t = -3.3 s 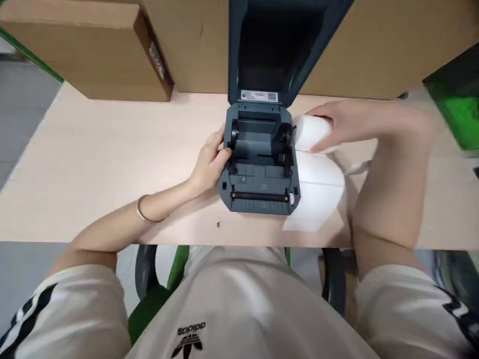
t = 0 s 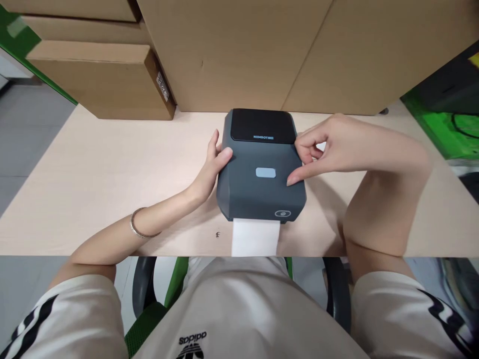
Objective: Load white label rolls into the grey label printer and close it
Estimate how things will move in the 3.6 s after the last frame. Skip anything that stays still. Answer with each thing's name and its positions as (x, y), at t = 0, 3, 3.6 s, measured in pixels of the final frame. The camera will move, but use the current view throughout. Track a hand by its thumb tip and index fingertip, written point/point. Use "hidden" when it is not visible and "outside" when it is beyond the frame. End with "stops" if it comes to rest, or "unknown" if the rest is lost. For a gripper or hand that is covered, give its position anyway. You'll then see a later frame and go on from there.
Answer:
left hand: (219, 152)/(222, 125) (217, 154)/(228, 142) (233, 166)/(228, 142)
right hand: (272, 182)/(322, 162) (308, 196)/(275, 177) (271, 122)/(275, 85)

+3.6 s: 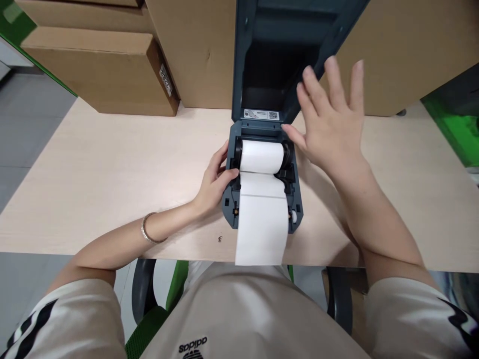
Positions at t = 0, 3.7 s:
right hand: (281, 123)/(288, 81) (273, 201)/(265, 209)

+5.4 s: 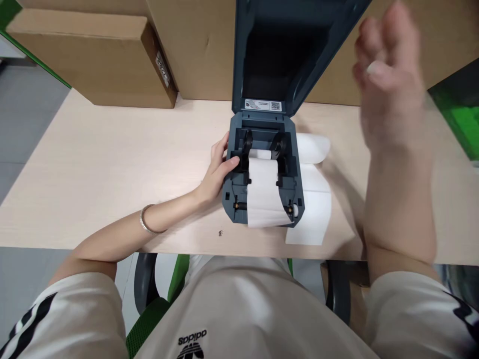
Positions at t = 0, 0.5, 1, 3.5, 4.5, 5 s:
left hand: (236, 156)/(234, 131) (215, 140)/(238, 132) (228, 148)/(234, 122) (248, 159)/(237, 136) (237, 161)/(239, 133) (234, 160)/(236, 129)

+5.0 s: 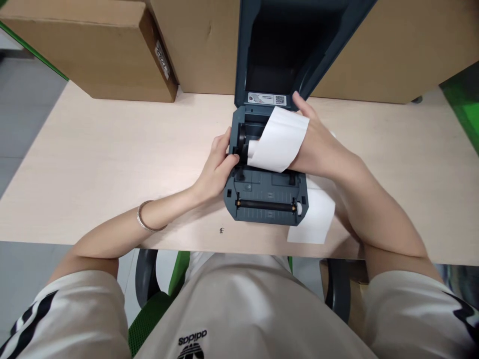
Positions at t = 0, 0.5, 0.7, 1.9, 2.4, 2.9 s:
large white label roll: (320, 144) (320, 144) (320, 144) (377, 153) (276, 139) (263, 146)
small white label roll: (260, 152) (329, 149) (346, 149) hidden hidden (339, 153)

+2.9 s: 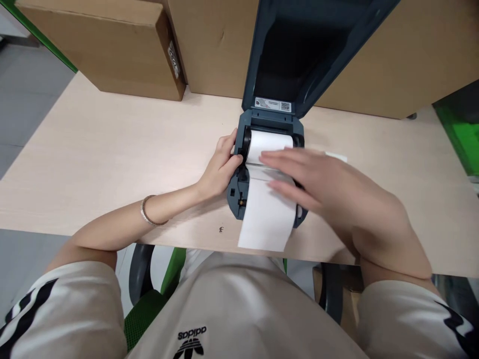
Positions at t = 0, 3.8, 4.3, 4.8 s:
grey label printer with hinged lid: (268, 168) (282, 163) (270, 166) (268, 166)
right hand: (268, 183)/(255, 161) (378, 101)/(315, 154) (363, 102)/(350, 87) (322, 82)/(322, 105)

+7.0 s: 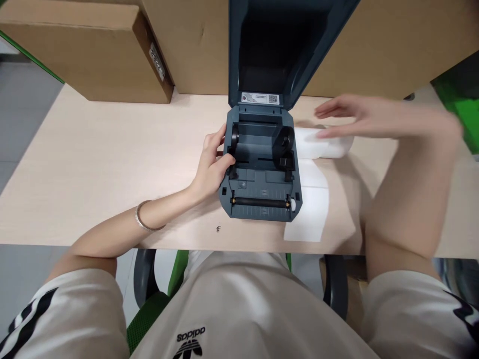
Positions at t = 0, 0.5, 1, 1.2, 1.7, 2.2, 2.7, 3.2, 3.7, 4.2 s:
small white label roll: (342, 146) (322, 145) (291, 145) (273, 145) (253, 149) (252, 155) (250, 151) (251, 150) (254, 150) (255, 153)

